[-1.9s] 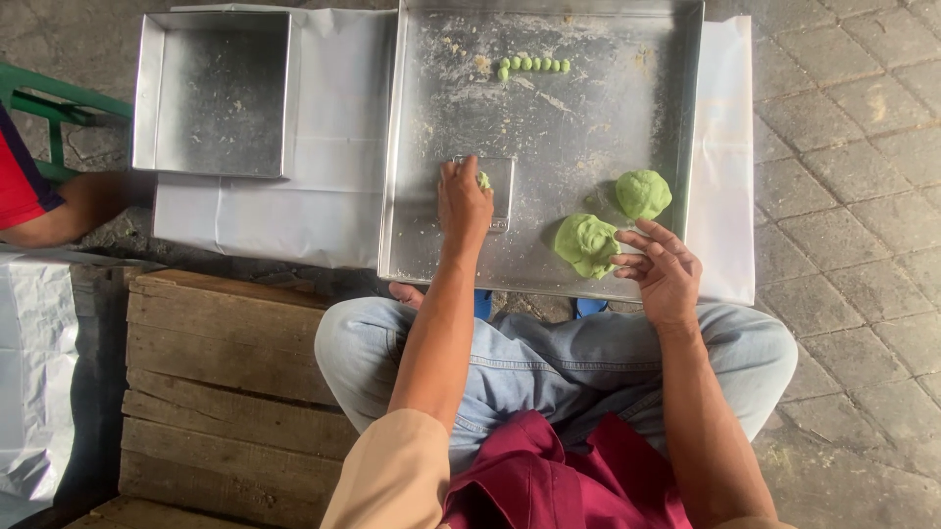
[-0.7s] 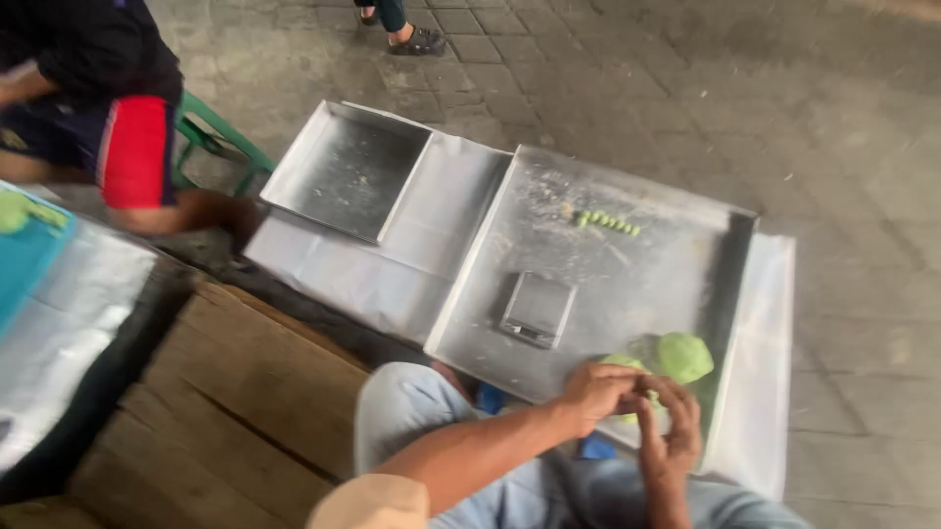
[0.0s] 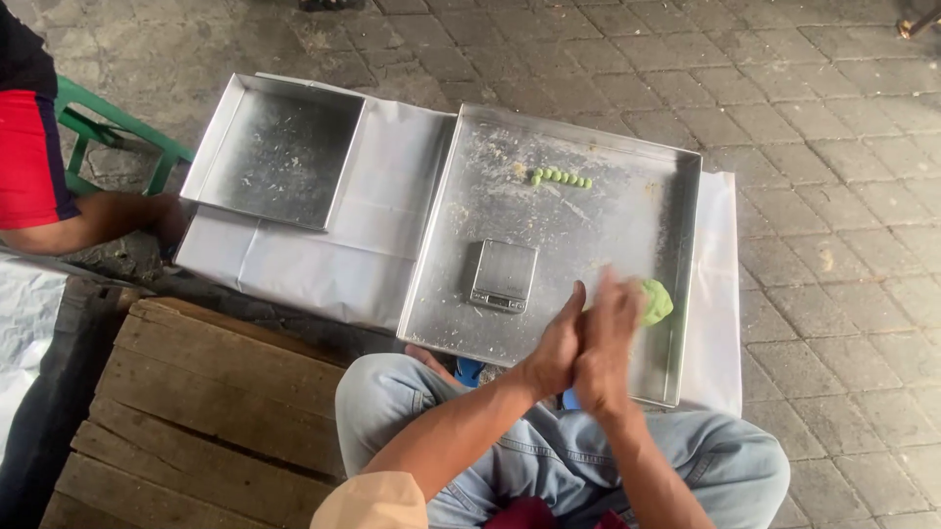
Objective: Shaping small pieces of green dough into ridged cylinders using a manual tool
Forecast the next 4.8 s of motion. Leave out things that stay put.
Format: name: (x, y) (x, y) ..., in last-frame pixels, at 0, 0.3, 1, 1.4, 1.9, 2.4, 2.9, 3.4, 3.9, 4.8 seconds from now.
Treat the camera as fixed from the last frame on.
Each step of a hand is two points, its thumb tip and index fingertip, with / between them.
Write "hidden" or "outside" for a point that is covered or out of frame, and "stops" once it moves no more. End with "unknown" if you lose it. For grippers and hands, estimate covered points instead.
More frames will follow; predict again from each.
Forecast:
small green dough piece: hidden hidden hidden hidden (574, 309) (672, 296) (800, 278) (550, 193) (535, 183) (536, 183)
left hand: (586, 276)/(639, 297) (588, 279)/(637, 293) (562, 358)/(572, 281) (614, 295)/(632, 299) (561, 271)/(604, 277) (544, 261)/(578, 253) (464, 217)/(479, 207) (442, 213)/(456, 204) (452, 208)/(464, 204) (465, 210)/(476, 204)
right hand: (585, 347)/(607, 276) (590, 338)/(611, 268) (604, 312)/(625, 242) (576, 333)/(596, 256) (629, 279)/(638, 241) (568, 303)/(577, 292) (807, 282)/(826, 291) (549, 199)/(559, 194) (540, 190)/(543, 185) (539, 196)/(545, 183)

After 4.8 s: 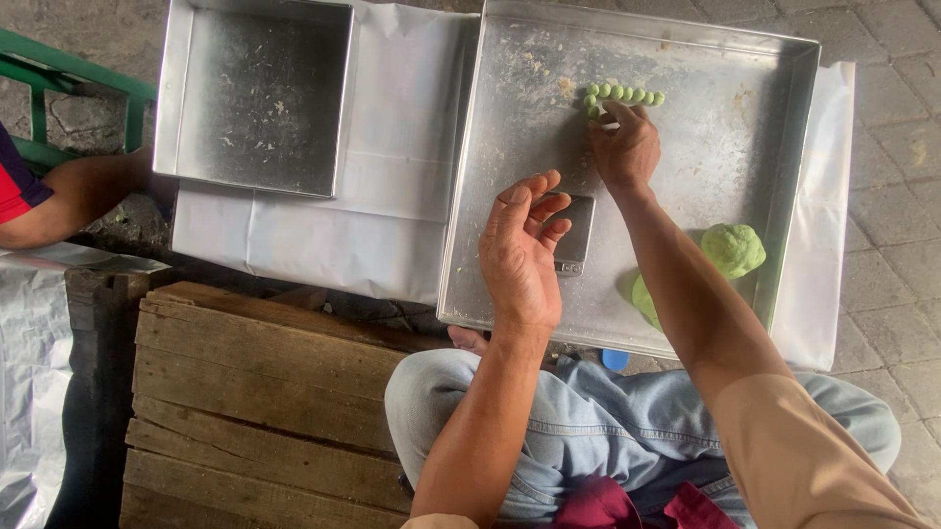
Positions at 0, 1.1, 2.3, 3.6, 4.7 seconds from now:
small green dough piece: hidden hidden (748, 311) (586, 241) (735, 344)
ragged green dough lump: (648, 298) (687, 308) (699, 304) (679, 314) (679, 314)
left hand: (523, 192)/(538, 181) (674, 326)/(682, 300) (731, 332)/(733, 282) (576, 236)/(587, 233) (778, 346)/(732, 303)
right hand: (594, 125)/(602, 106) (695, 320)/(709, 304) (805, 331)/(776, 299) (757, 316)/(750, 301) (724, 345)/(731, 336)

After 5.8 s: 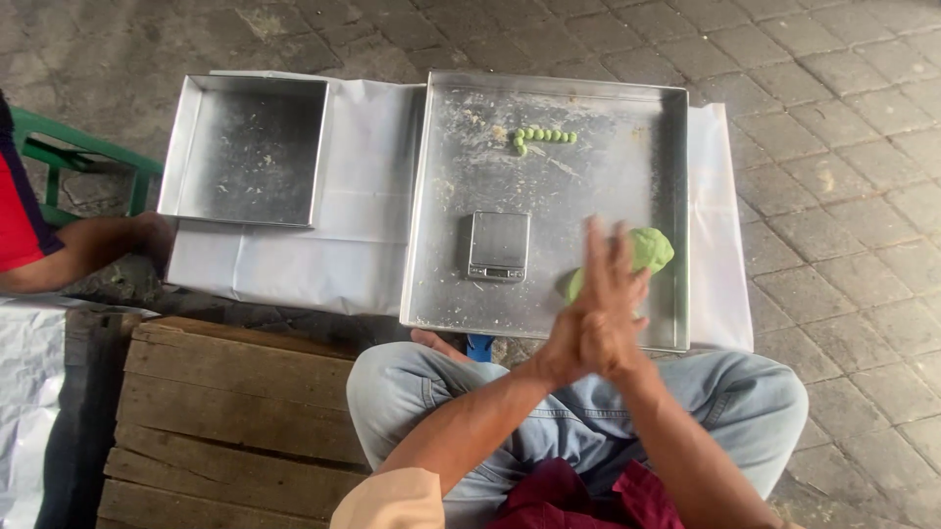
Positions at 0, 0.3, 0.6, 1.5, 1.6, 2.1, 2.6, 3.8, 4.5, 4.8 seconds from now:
left hand: (591, 258)/(612, 228) (600, 323)/(577, 248) (565, 323)/(574, 251) (577, 262)/(599, 242) (575, 252)/(599, 252) (593, 265)/(605, 237) (571, 225)/(617, 234) (520, 228)/(553, 221) (408, 198)/(421, 187) (414, 195)/(427, 186)
right hand: (592, 310)/(590, 225) (595, 309)/(605, 226) (600, 304)/(612, 225) (587, 276)/(608, 208) (585, 281)/(602, 218) (628, 260)/(618, 209) (559, 320)/(557, 241) (547, 288)/(553, 273) (537, 173)/(542, 162) (526, 158)/(527, 154)

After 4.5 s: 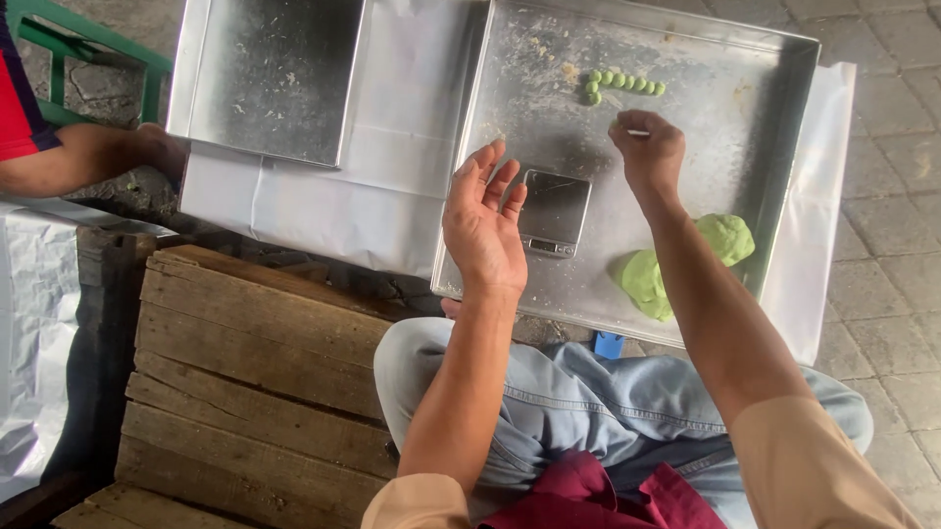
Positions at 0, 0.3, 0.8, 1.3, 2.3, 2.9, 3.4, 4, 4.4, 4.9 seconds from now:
small green dough piece: (613, 129) (601, 112) stops
ragged green dough lump: (648, 284) (648, 284) (648, 284) (648, 284) (648, 284) (648, 284) (648, 284) (675, 287) (668, 281) (679, 286)
left hand: (470, 165)/(487, 149) (478, 161)/(493, 149) (492, 161)/(508, 152) (503, 161)/(518, 154) (511, 164)/(525, 155) (519, 163)/(530, 156) (590, 182)/(587, 178) (665, 318)/(693, 283) (680, 310)/(705, 281) (703, 322)/(708, 259)
right hand: (613, 131)/(621, 118) (602, 109)/(605, 104) (598, 110)/(598, 105) (598, 112)/(600, 104) (594, 111)/(600, 94) (595, 112)/(604, 99) (704, 219)/(707, 217) (688, 308)/(699, 298) (697, 313)/(693, 314) (710, 307)/(700, 294)

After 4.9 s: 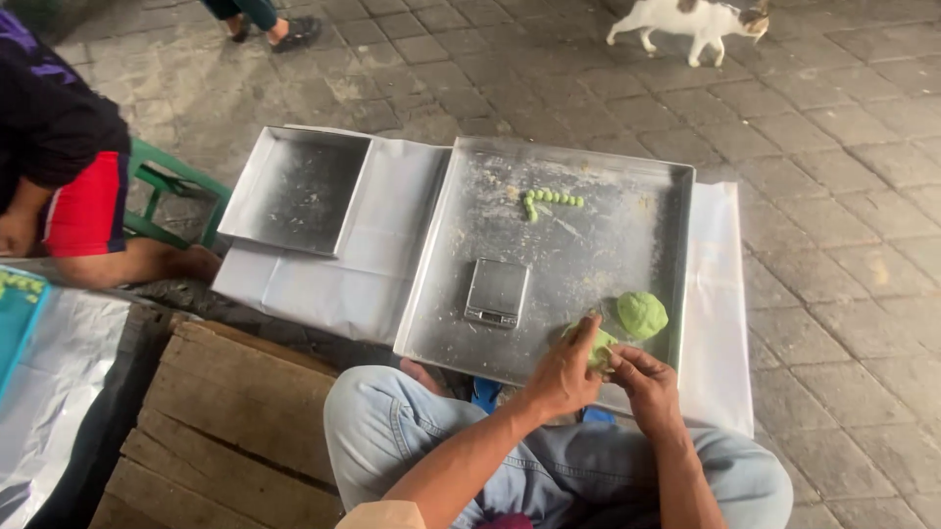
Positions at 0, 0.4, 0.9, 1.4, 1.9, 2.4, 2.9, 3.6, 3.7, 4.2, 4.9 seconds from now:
small green dough piece: hidden hidden (506, 283) (501, 288) (501, 288) (501, 288) (501, 288) (502, 286) (502, 286) (505, 285) (584, 356)
left hand: (601, 368)/(597, 314) (570, 353)/(583, 348) (494, 288)/(504, 288) (607, 505)/(587, 495) (549, 337)/(564, 324) (580, 373)/(592, 341) (605, 367)/(604, 338) (507, 281)/(499, 270) (501, 281)/(500, 278) (511, 297)/(506, 287) (580, 355)/(582, 346)
right hand: (612, 359)/(607, 351) (612, 362)/(589, 338) (637, 350)/(627, 339) (621, 363)/(624, 358) (607, 379)/(609, 370) (603, 373)/(601, 367) (616, 358)/(609, 341) (639, 349)/(639, 336) (639, 350)/(638, 338) (638, 349)/(632, 339) (578, 364)/(587, 347)

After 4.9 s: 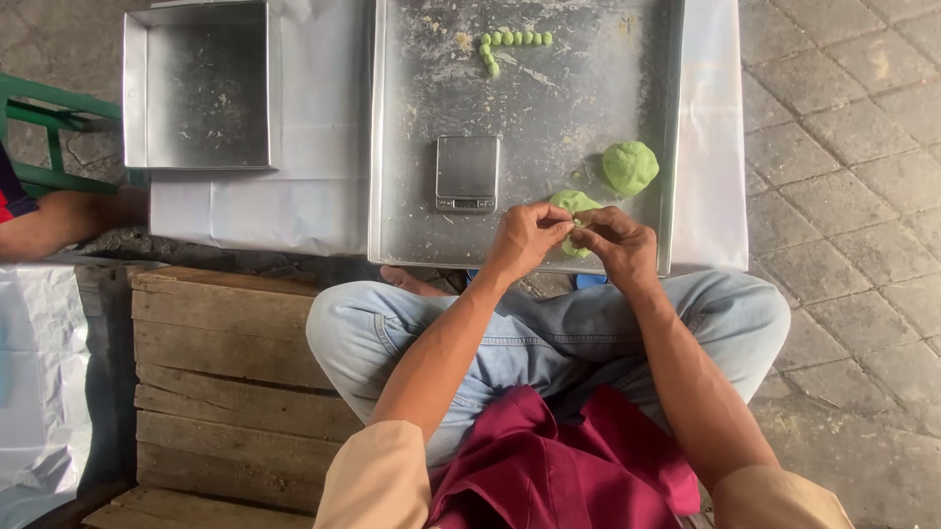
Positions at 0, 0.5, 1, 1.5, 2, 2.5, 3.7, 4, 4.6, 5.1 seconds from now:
ragged green dough lump: (576, 217) (576, 217) (581, 220) (518, 206) stops
left hand: (570, 224)/(572, 213) (575, 220)/(576, 211) (588, 216)/(573, 209) (567, 224)/(581, 210) (565, 224)/(581, 214) (526, 154)/(581, 159) (552, 236)/(587, 220) (556, 239)/(584, 216) (525, 179)/(557, 182) (558, 205)/(562, 193)
right hand: (570, 234)/(578, 214) (642, 195)/(648, 190) (614, 209)/(626, 205) (582, 217)/(590, 186) (562, 213)/(557, 119) (511, 241)/(530, 153) (548, 215)/(564, 128) (523, 245)/(538, 148) (509, 213)/(514, 143) (396, 406)/(389, 386)

